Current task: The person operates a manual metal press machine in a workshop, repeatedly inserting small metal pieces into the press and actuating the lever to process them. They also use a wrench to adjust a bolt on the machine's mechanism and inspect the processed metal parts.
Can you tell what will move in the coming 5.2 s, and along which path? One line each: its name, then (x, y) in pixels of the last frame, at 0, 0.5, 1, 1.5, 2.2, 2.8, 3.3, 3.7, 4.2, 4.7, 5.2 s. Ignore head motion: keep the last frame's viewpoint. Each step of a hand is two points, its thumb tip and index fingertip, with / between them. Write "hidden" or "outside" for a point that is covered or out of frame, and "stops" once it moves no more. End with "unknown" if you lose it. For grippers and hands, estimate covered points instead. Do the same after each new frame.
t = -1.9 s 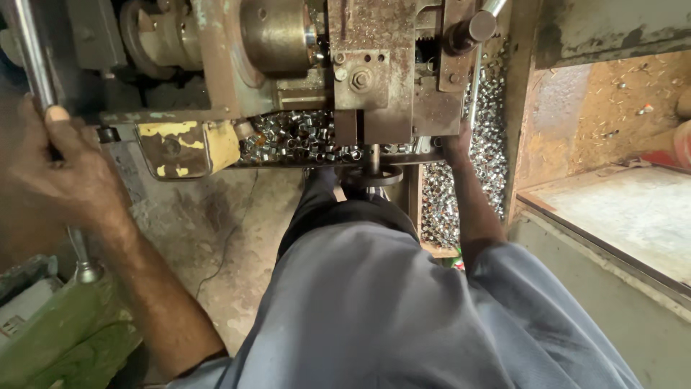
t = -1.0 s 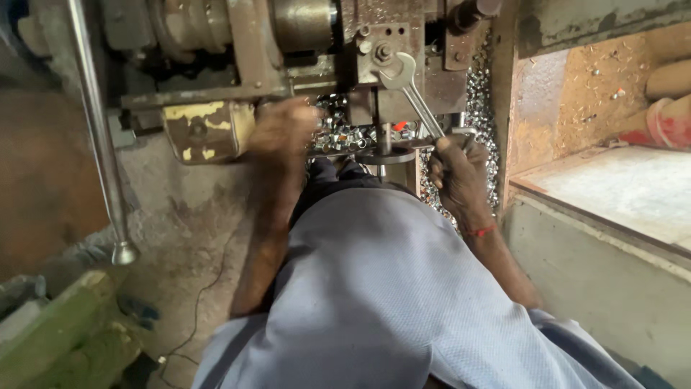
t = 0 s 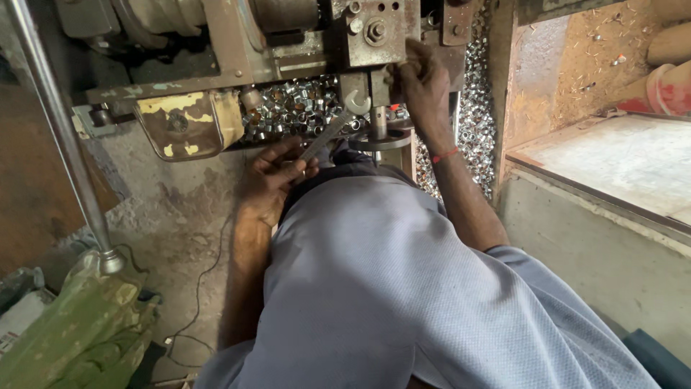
silver open-ended wrench: (324, 138) (333, 129) (359, 128) (346, 99) (348, 71) (348, 57) (391, 74) (399, 74) (468, 102) (451, 58) (445, 78)
left hand: (301, 163)/(298, 141) (318, 159)/(327, 146) (344, 144)/(360, 133) (348, 63)/(342, 44) (353, 27)/(352, 23) (350, 24)/(349, 28) (344, 32)/(345, 50) (340, 31)/(340, 47) (354, 36)/(334, 12) (363, 36)/(350, 30) (361, 36)/(341, 28)
right hand: (407, 63)/(408, 46) (395, 68)/(397, 65) (364, 130)/(346, 130) (342, 129)/(345, 97) (331, 116)/(333, 81) (354, 75)/(317, 93) (398, 87)/(385, 86) (399, 90)/(409, 70) (456, 111)/(463, 105) (444, 81)/(451, 60) (443, 100)/(449, 79)

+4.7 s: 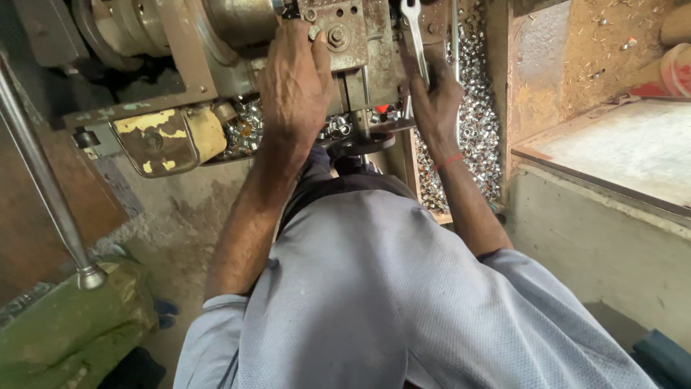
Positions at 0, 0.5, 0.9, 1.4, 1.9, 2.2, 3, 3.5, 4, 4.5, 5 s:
silver open-ended wrench: (419, 49) (417, 70) (392, 61) stops
L-shaped steel hex key: (365, 84) (365, 84) (365, 84) (363, 83) (377, 54) (418, 21) outside outside (299, 5) (306, 10) (322, 14)
left hand: (319, 34)/(307, 30) (320, 34)/(300, 29) (319, 32)/(301, 24) (316, 33)/(300, 20) (299, 62)/(299, 59) (292, 89)/(276, 54) (300, 73)/(280, 23) (308, 81)/(279, 21) (309, 78)/(279, 19) (312, 80)/(280, 14) (309, 77)/(288, 10)
right hand: (419, 74)/(424, 52) (422, 93)/(425, 71) (421, 96)/(413, 78) (359, 89)/(378, 82) (384, 73)/(385, 72) (410, 63)/(424, 35) (353, 1)/outside outside (309, 12)/(314, 7) outside/(334, 8) outside

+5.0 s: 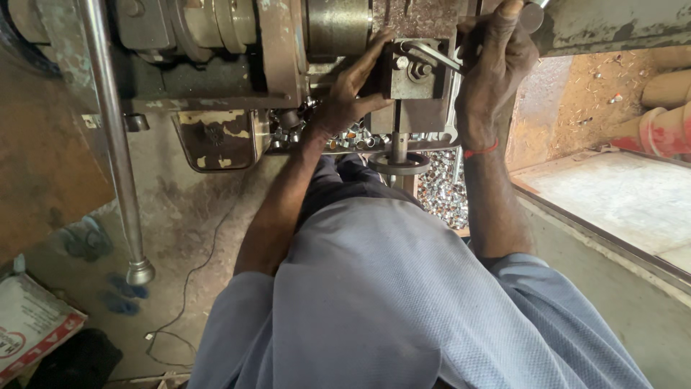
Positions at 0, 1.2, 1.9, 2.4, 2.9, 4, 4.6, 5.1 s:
L-shaped steel hex key: (437, 56) (441, 57) (444, 48) (439, 39) hidden (452, 48) stops
left hand: (388, 102)/(385, 36) (388, 85)/(386, 40) (385, 81)/(386, 34) (387, 80)/(386, 34) (381, 86)/(382, 45) (389, 83)/(390, 37) (389, 82)/(385, 39) (379, 94)/(374, 48)
right hand: (516, 19)/(469, 41) (525, 56)/(489, 35) (513, 83)/(481, 58) outside/(484, 11) unknown

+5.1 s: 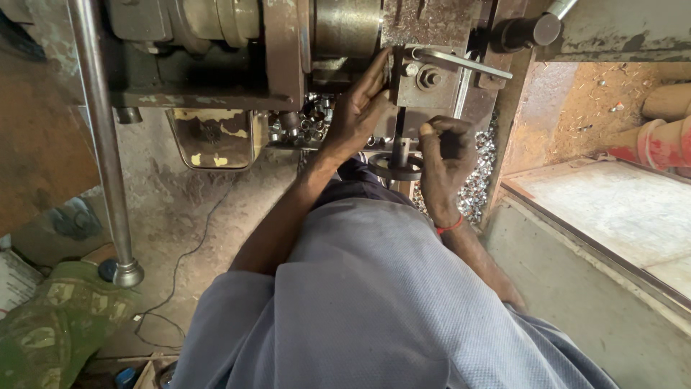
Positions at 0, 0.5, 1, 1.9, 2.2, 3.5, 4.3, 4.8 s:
small metal tool bit: (388, 67) (380, 73) (366, 102) (359, 111) (360, 111) (388, 138) (444, 137) hidden
left hand: (385, 96)/(383, 49) (384, 96)/(373, 53) (367, 128)/(363, 85) (353, 135)/(351, 97) (349, 127)/(348, 98) (354, 129)/(334, 125) (332, 158)/(335, 135) (339, 186)/(339, 176)
right hand: (428, 127)/(438, 125) (404, 132)/(410, 130) (371, 123)/(381, 106) (368, 122)/(364, 119) (367, 122)/(366, 120) (387, 148)/(410, 120) (443, 153)/(457, 125) (490, 131)/(513, 93)

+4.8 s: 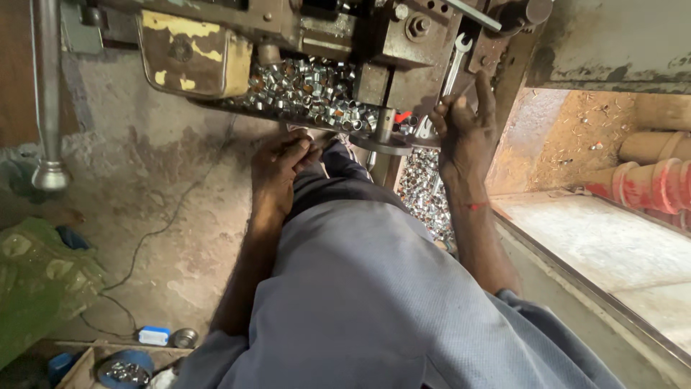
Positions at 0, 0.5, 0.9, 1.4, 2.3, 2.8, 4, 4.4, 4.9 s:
small metal tool bit: hidden hidden hidden hidden hidden hidden (425, 77) (431, 84) (420, 125)
left hand: (302, 142)/(304, 134) (316, 157)/(314, 148) (317, 157)/(311, 153) (328, 125)/(324, 121) (332, 135)/(327, 123) (332, 142)/(329, 126) (342, 123)/(341, 114) (350, 141)/(352, 129) (388, 157)/(399, 127)
right hand: (457, 106)/(484, 73) (467, 65)/(497, 41) (465, 50)/(503, 30) (468, 53)/(518, 40) (480, 65)/(517, 50) (478, 88)/(497, 73) (422, 91)/(455, 78) (424, 95)/(456, 70) (415, 138)/(432, 105)

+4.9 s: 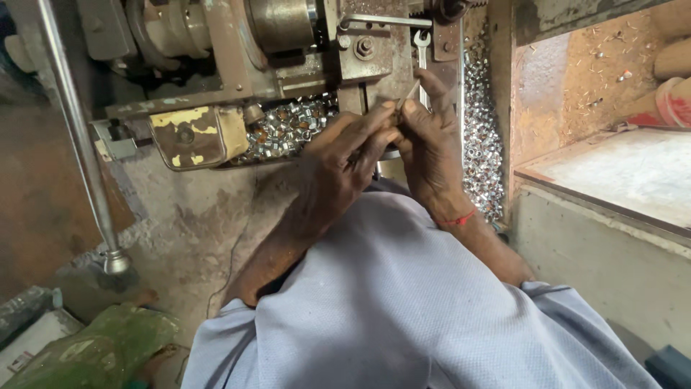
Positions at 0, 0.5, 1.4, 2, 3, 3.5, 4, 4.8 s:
small metal tool bit: (410, 93) (400, 104) (402, 123) (406, 128) (492, 155) (513, 166) (502, 156) (482, 58)
left hand: (390, 133)/(389, 101) (387, 113)/(388, 95) (395, 136)/(396, 121) (395, 141)/(397, 123) (478, 161)/(487, 149) (497, 171)/(505, 158) (482, 161)/(489, 149) (459, 69)/(463, 44)
right hand: (410, 107)/(417, 72) (419, 113)/(421, 109) (421, 138)/(407, 133) (415, 150)/(408, 135) (479, 170)/(504, 164) (503, 182)/(525, 179) (492, 174)/(517, 167) (472, 89)/(494, 84)

